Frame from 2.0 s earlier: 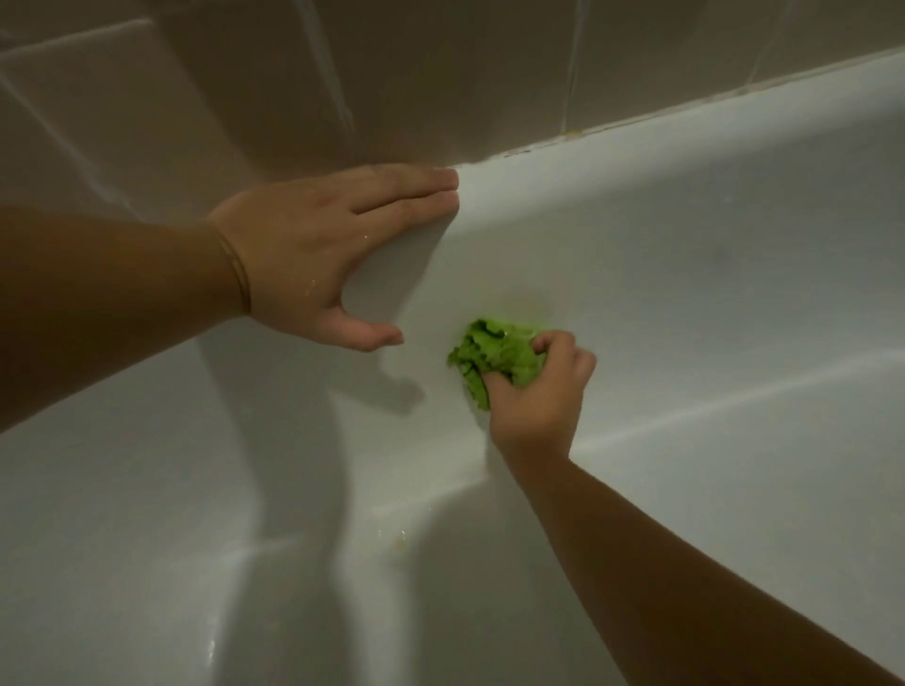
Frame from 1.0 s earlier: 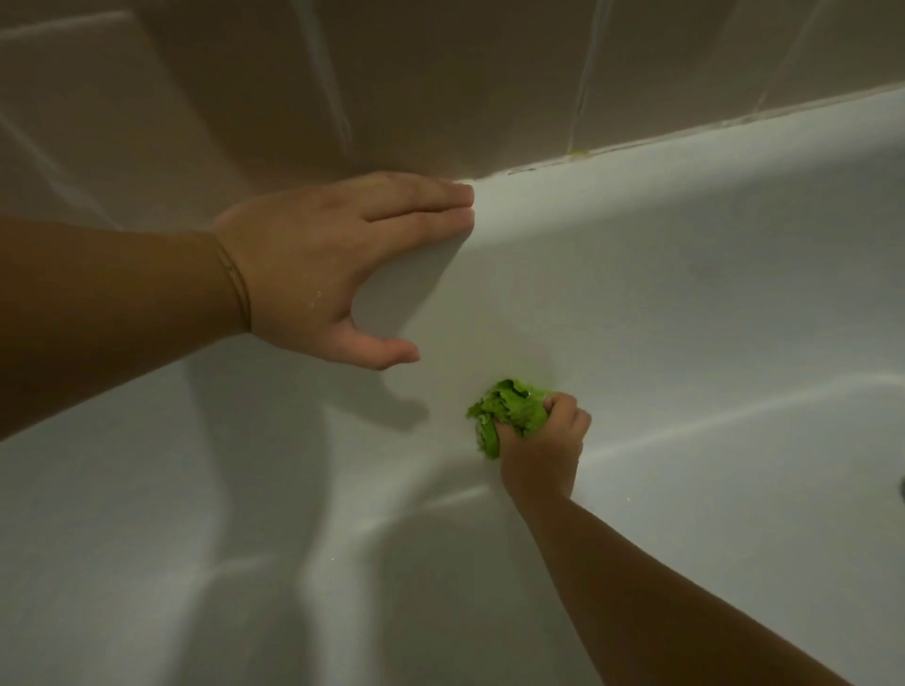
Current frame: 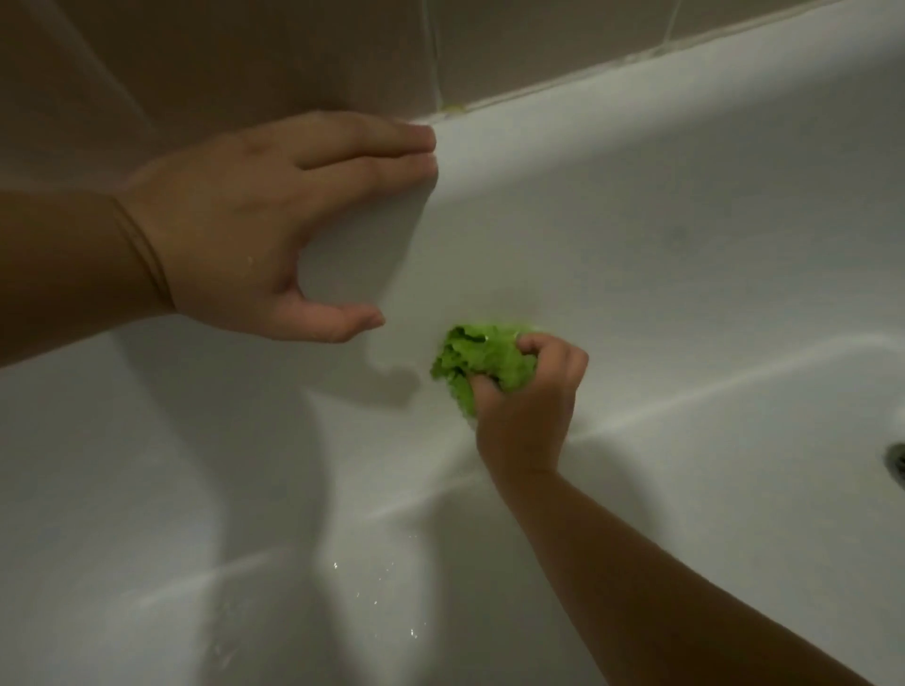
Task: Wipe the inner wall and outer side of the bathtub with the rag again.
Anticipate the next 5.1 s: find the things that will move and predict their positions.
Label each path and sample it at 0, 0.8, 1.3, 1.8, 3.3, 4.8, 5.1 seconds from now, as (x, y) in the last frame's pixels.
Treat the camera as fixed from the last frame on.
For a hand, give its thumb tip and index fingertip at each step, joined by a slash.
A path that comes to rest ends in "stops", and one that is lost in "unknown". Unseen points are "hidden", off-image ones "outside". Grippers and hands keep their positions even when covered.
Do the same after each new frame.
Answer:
green rag: (484, 361) (528, 373) (583, 305) (606, 292) (656, 345) (794, 235) (724, 338)
left hand: (392, 323)/(441, 164) (472, 269)/(501, 123) (531, 271)/(571, 115) (561, 244)/(596, 97) (736, 225)/(768, 71) (869, 160)/(888, 14) (867, 161)/(897, 13)
right hand: (477, 377)/(515, 345) (525, 391)/(556, 356) (575, 336)/(617, 289) (594, 315)/(649, 274) (657, 367)/(679, 326) (779, 261)/(829, 212) (720, 360)/(742, 322)

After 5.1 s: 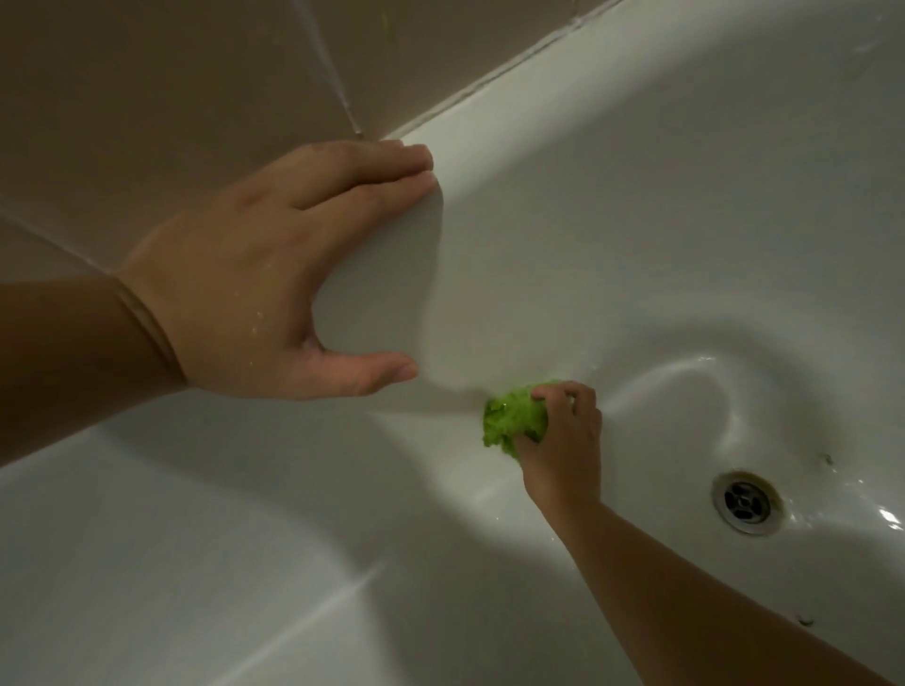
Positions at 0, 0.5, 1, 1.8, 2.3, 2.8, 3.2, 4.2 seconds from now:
green rag: (516, 417) (536, 247) (562, 379) (596, 309) (626, 278) (650, 283) (681, 271) outside
left hand: (413, 346)/(408, 170) (443, 336)/(440, 146) (542, 271)/(530, 83) (587, 252)/(563, 63) (583, 237)/(588, 55) (611, 216)/(614, 38) (629, 208)/(632, 31) (701, 159)/outside
right hand: (519, 440)/(527, 398) (524, 279)/(565, 213) (564, 393)/(575, 354) (593, 331)/(624, 288) (619, 290)/(659, 255) (644, 302)/(676, 263) (679, 286)/(712, 253) (896, 28)/outside

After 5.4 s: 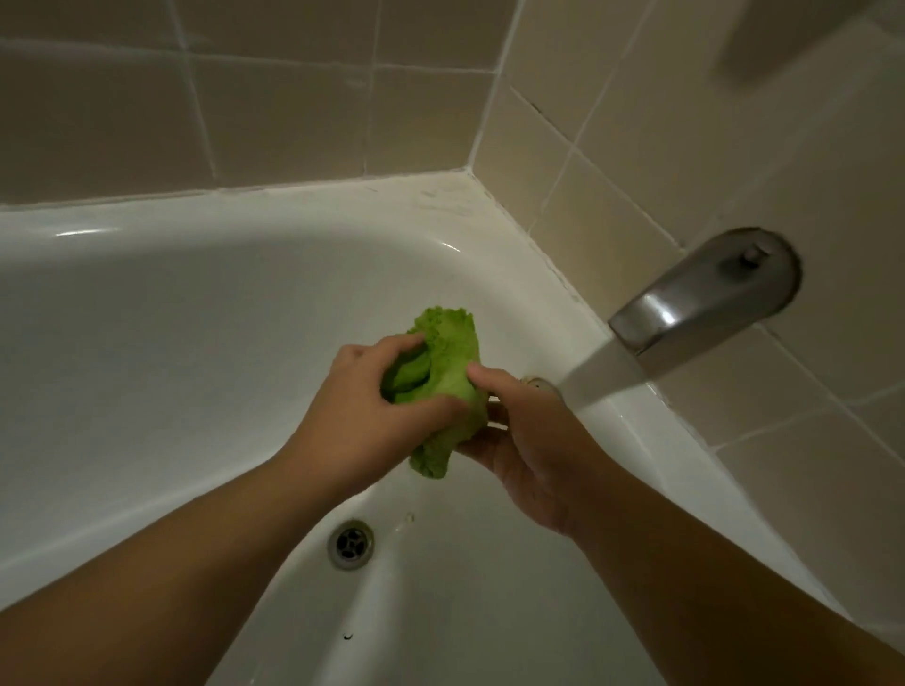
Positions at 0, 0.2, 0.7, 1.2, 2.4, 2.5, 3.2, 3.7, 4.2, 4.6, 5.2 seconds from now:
green rag: (441, 382) (446, 379) (458, 316) (474, 304) (446, 374) (437, 388) (419, 427) (453, 363) (474, 336) (470, 375) (457, 446)
left hand: (469, 402)/(427, 319) (438, 380)/(433, 309) (454, 337)/(433, 270) (492, 317)/(458, 283) (464, 382)/(425, 357) (450, 395)/(415, 371) (434, 434)/(405, 406) (467, 371)/(432, 337) (487, 346)/(457, 311) (477, 379)/(447, 351) (462, 442)/(429, 426)
right hand: (471, 371)/(438, 380) (478, 382)/(470, 378) (516, 320)/(509, 287) (523, 296)/(512, 263) (506, 329)/(491, 269) (506, 341)/(479, 286) (508, 348)/(477, 318) (509, 325)/(484, 312) (493, 308)/(482, 269) (503, 328)/(482, 277) (523, 384)/(503, 319)

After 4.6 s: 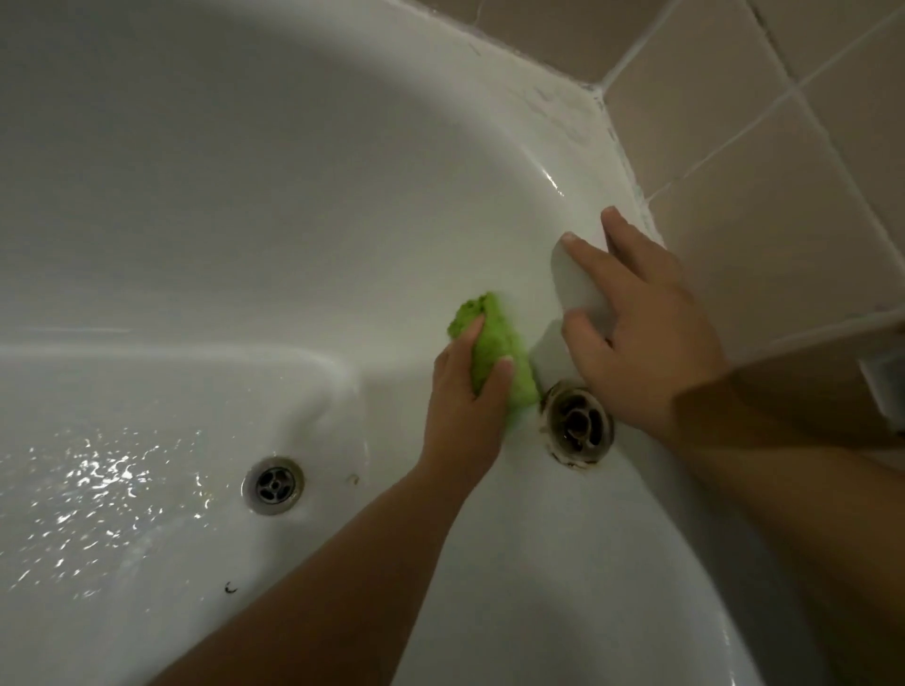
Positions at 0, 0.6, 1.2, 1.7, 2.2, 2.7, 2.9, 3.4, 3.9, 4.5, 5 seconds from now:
green rag: (495, 349) (438, 424) (430, 459) (539, 491) (465, 513) (665, 441) (662, 432) (641, 526) (577, 573) (513, 547) (437, 531)
left hand: (502, 358)/(478, 310) (447, 422)/(414, 389) (443, 468)/(417, 424) (560, 507)/(517, 438) (470, 495)/(438, 458) (677, 445)/(639, 370) (683, 431)/(630, 360) (665, 547)/(616, 448) (595, 582)/(558, 491) (536, 545)/(492, 481) (462, 541)/(421, 500)
right hand: (574, 307)/(575, 229) (568, 389)/(577, 296) (583, 469)/(578, 392) (615, 524)/(617, 420) (640, 515)/(667, 403) (732, 521)/(705, 433) (720, 522)/(701, 432) (729, 521)/(688, 433) (709, 581)/(696, 465) (651, 565)/(653, 465) (624, 581)/(619, 471)

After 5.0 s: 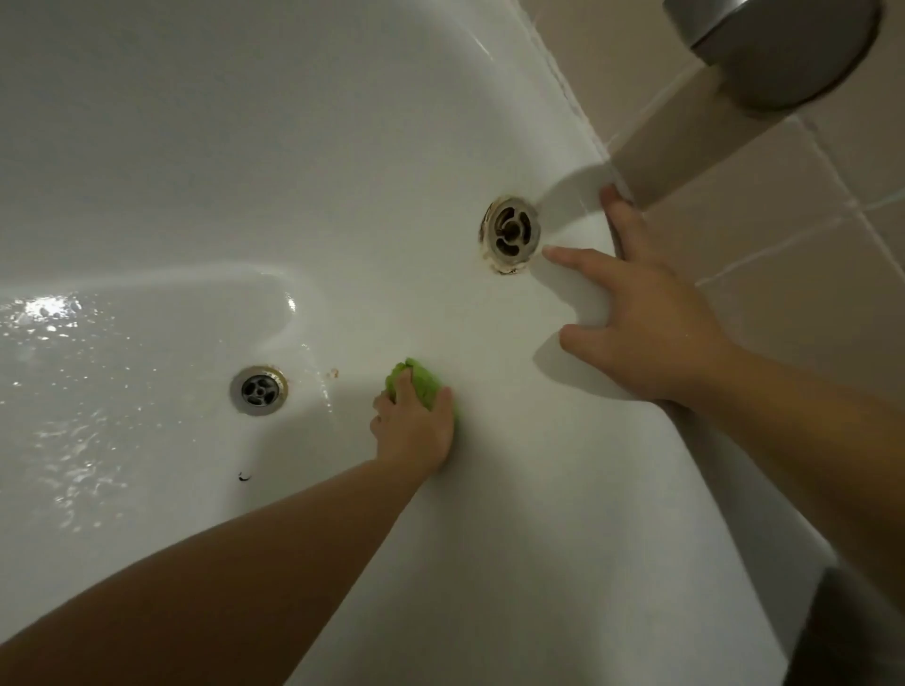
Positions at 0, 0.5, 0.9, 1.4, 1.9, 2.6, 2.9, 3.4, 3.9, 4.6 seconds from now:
green rag: (419, 388) (502, 395) (458, 410) (464, 431) (562, 429) (452, 461) (555, 508) (414, 557) (354, 592) (356, 639)
left hand: (441, 386)/(398, 370) (528, 422)/(502, 364) (484, 409)/(444, 380) (486, 455)/(464, 402) (598, 468)/(587, 394) (468, 467)/(460, 428) (568, 549)/(577, 477) (424, 572)/(400, 522) outside/(257, 644) outside
right hand: (566, 332)/(549, 250) (574, 312)/(548, 272) (569, 316)/(545, 277) (567, 318)/(545, 281) (563, 315)/(546, 272) (560, 318)/(543, 282) (569, 355)/(549, 332) (510, 465)/(476, 428) (266, 602)/(304, 565) (334, 659)/(332, 609)

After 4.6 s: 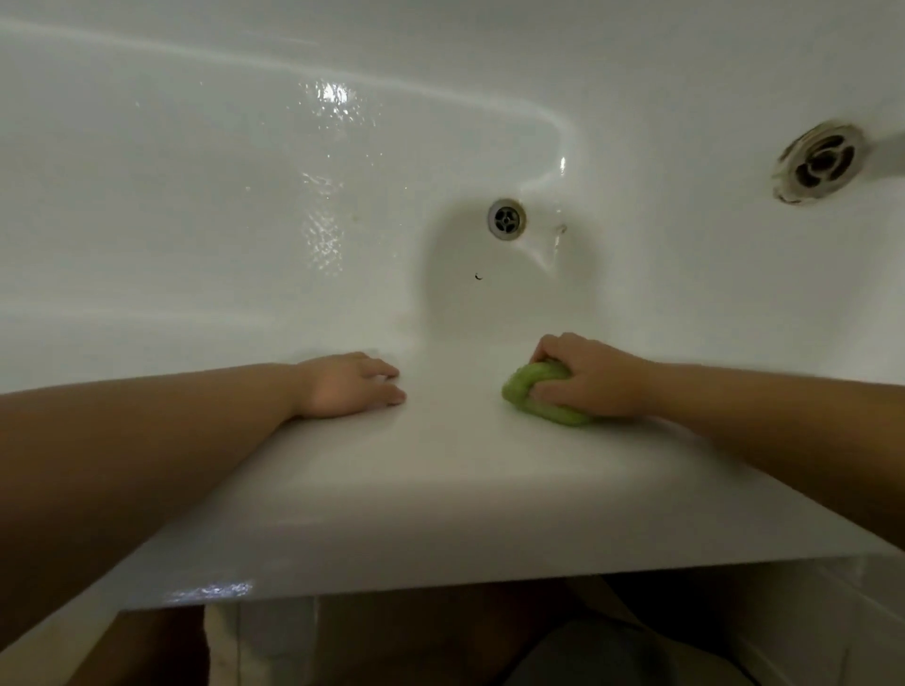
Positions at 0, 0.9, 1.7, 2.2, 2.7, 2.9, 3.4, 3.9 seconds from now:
green rag: (542, 392) (429, 350) (371, 345) (474, 413) (361, 416) (289, 389) (187, 412) (218, 347)
left hand: (401, 393)/(396, 369) (312, 387)/(310, 362) (231, 383)/(248, 367) (217, 404)/(223, 382) (123, 402)/(152, 385) (135, 392)/(153, 373) (124, 387)/(140, 368) (38, 409)/(86, 383)
right hand: (530, 392)/(531, 372) (416, 354)/(433, 335) (356, 351)/(381, 331) (455, 416)/(466, 391) (342, 423)/(351, 394) (276, 395)/(283, 370) (165, 420)/(184, 387) (196, 355)/(229, 334)

